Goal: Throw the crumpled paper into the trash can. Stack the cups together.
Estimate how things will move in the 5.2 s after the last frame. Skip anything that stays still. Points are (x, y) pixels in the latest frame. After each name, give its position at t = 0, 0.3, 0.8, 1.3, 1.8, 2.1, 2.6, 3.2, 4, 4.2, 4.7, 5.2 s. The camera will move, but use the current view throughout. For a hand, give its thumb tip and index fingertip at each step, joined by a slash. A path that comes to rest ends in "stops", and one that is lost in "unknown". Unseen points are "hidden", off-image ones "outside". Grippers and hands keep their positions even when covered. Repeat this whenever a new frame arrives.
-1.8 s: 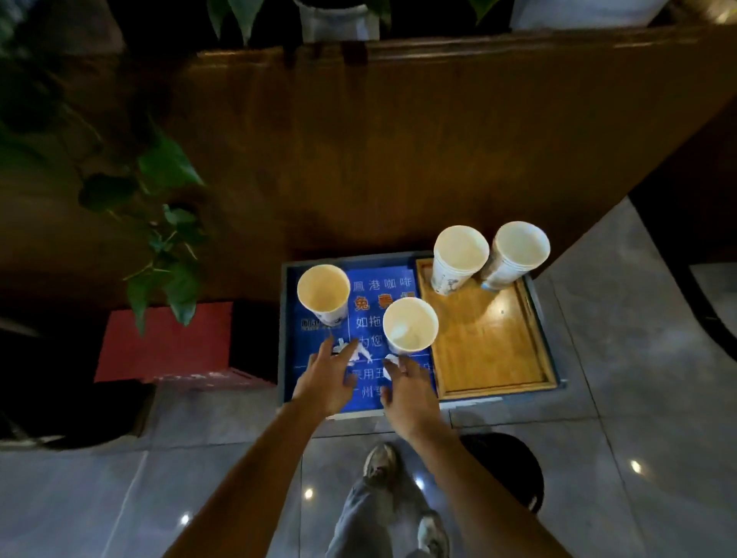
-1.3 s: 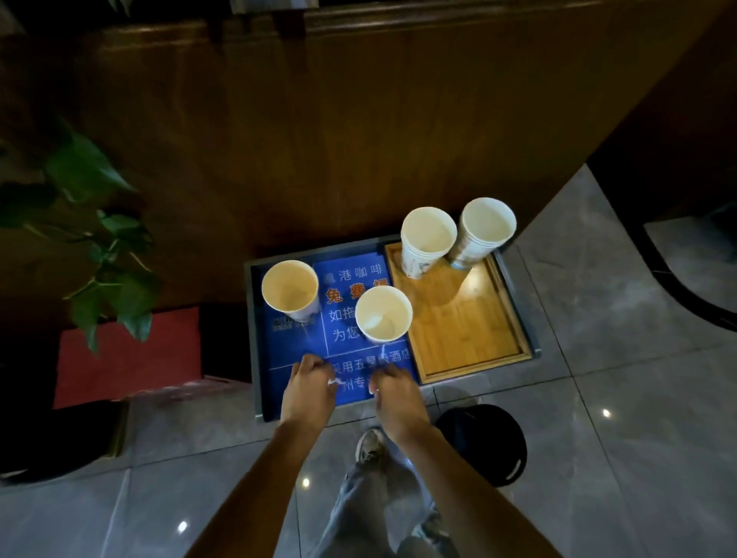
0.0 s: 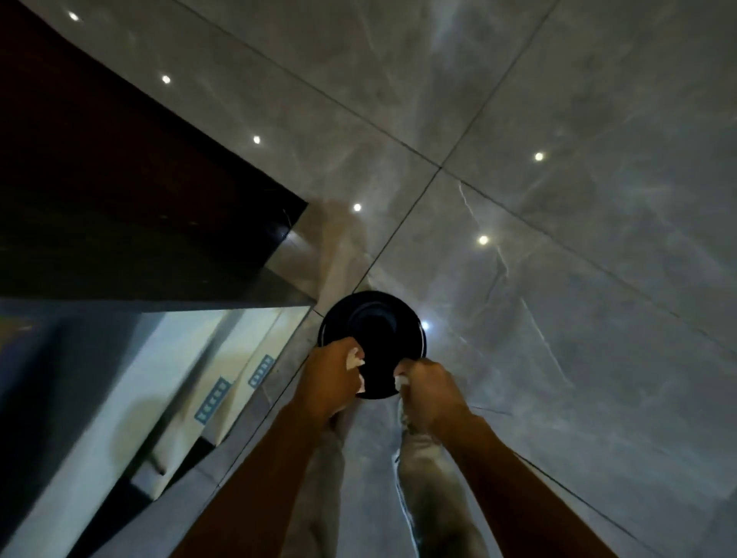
larger crumpled white paper: (356, 366) (367, 348) (364, 345) (361, 343) (361, 343) (361, 343) (361, 343) hidden hidden hidden hidden hidden
smaller crumpled white paper: (401, 381) (383, 353) (381, 349) (378, 356) (378, 356) (378, 356) (378, 356) hidden hidden hidden hidden hidden
left hand: (359, 371)/(363, 366) (365, 352)/(367, 346) (364, 347)/(365, 343) (360, 364)/(359, 360) outside outside outside outside unknown
right hand: (406, 390)/(398, 373) (384, 361)/(383, 348) (384, 350)/(385, 345) (386, 366)/(389, 366) outside outside outside outside unknown

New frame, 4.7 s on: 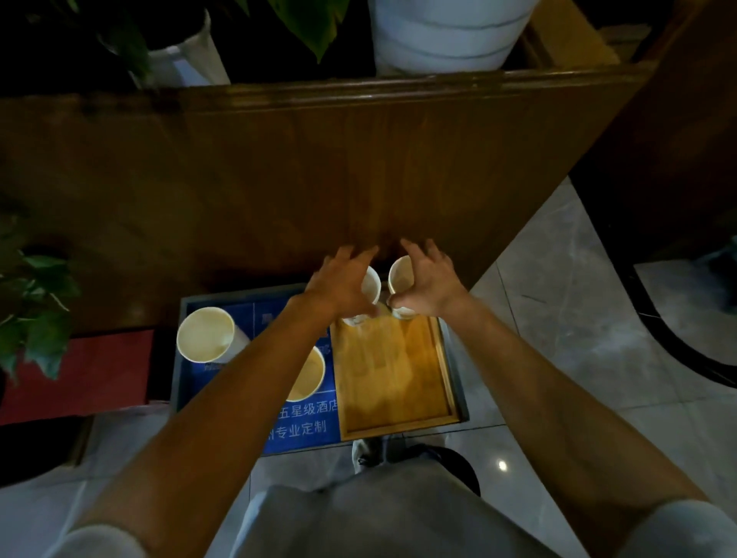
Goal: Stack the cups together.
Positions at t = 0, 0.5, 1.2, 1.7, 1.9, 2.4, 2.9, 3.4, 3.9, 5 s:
stack of white paper cups with dark print: (365, 292) (366, 291) (351, 287) (292, 274) (249, 278) (147, 302) (181, 336) (185, 352) (184, 374) (201, 394)
stack of white paper cups with tan and blue print: (402, 284) (399, 283) (400, 281) (364, 272) (325, 283) (273, 330) (278, 359) (282, 365) (276, 372) (264, 384)
white paper cup with dark print: (212, 336) (212, 336) (212, 336) (212, 336) (212, 336) (212, 336) (212, 336) (212, 336) (212, 336) (214, 406)
white paper cup: (306, 374) (306, 374) (306, 374) (306, 374) (306, 374) (306, 374) (306, 374) (306, 374) (306, 374) (261, 406)
left hand: (379, 318)/(374, 247) (374, 327)/(377, 266) (355, 316)/(354, 263) (283, 321)/(273, 251) (226, 334)/(213, 258) (113, 362)/(91, 283) (165, 378)/(156, 317) (171, 395)/(170, 332) (171, 420)/(177, 350) (193, 439)/(208, 373)
right hand: (389, 305)/(406, 238) (392, 309)/(395, 254) (381, 305)/(396, 255) (327, 302)/(359, 238) (275, 321)/(310, 249) (210, 382)/(245, 302) (235, 400)/(257, 339) (243, 404)/(266, 341) (244, 408)/(267, 343) (242, 418)/(264, 353)

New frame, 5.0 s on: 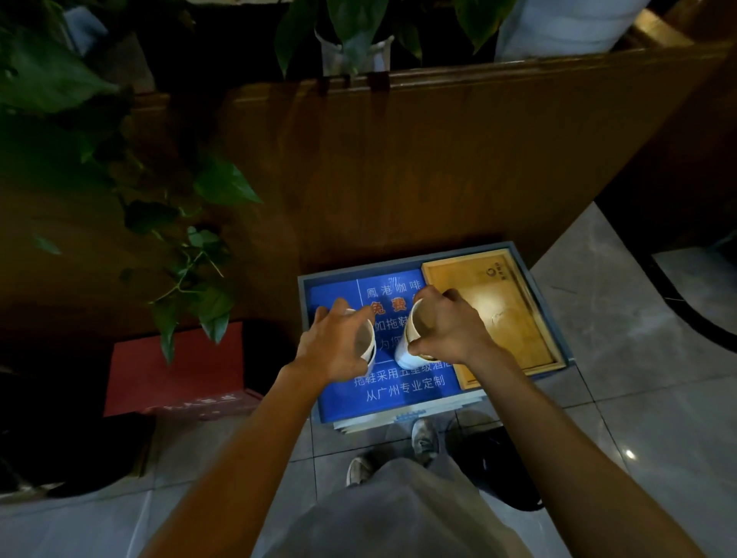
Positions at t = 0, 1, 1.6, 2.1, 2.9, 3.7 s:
stack of white paper cups with dark print: (363, 339) (377, 347) (350, 325) (323, 276) (323, 260) (327, 261)
stack of white paper cups with tan and blue print: (417, 328) (407, 341) (395, 314) (364, 264) (352, 256) (353, 257)
white paper cup with dark print: (366, 354) (378, 360) (353, 337) (328, 287) (328, 275) (323, 281)
white paper cup: (410, 351) (406, 359) (390, 332) (359, 278) stops
left hand: (369, 374)/(372, 319) (387, 390)/(390, 306) (355, 359)/(352, 303) (337, 306)/(321, 256) (342, 293)/(322, 228) (330, 285)/(326, 243)
right hand: (408, 353)/(417, 300) (404, 382)/(397, 294) (392, 343)/(391, 292) (357, 290)/(365, 245) (339, 281)/(351, 225) (348, 272)/(347, 238)

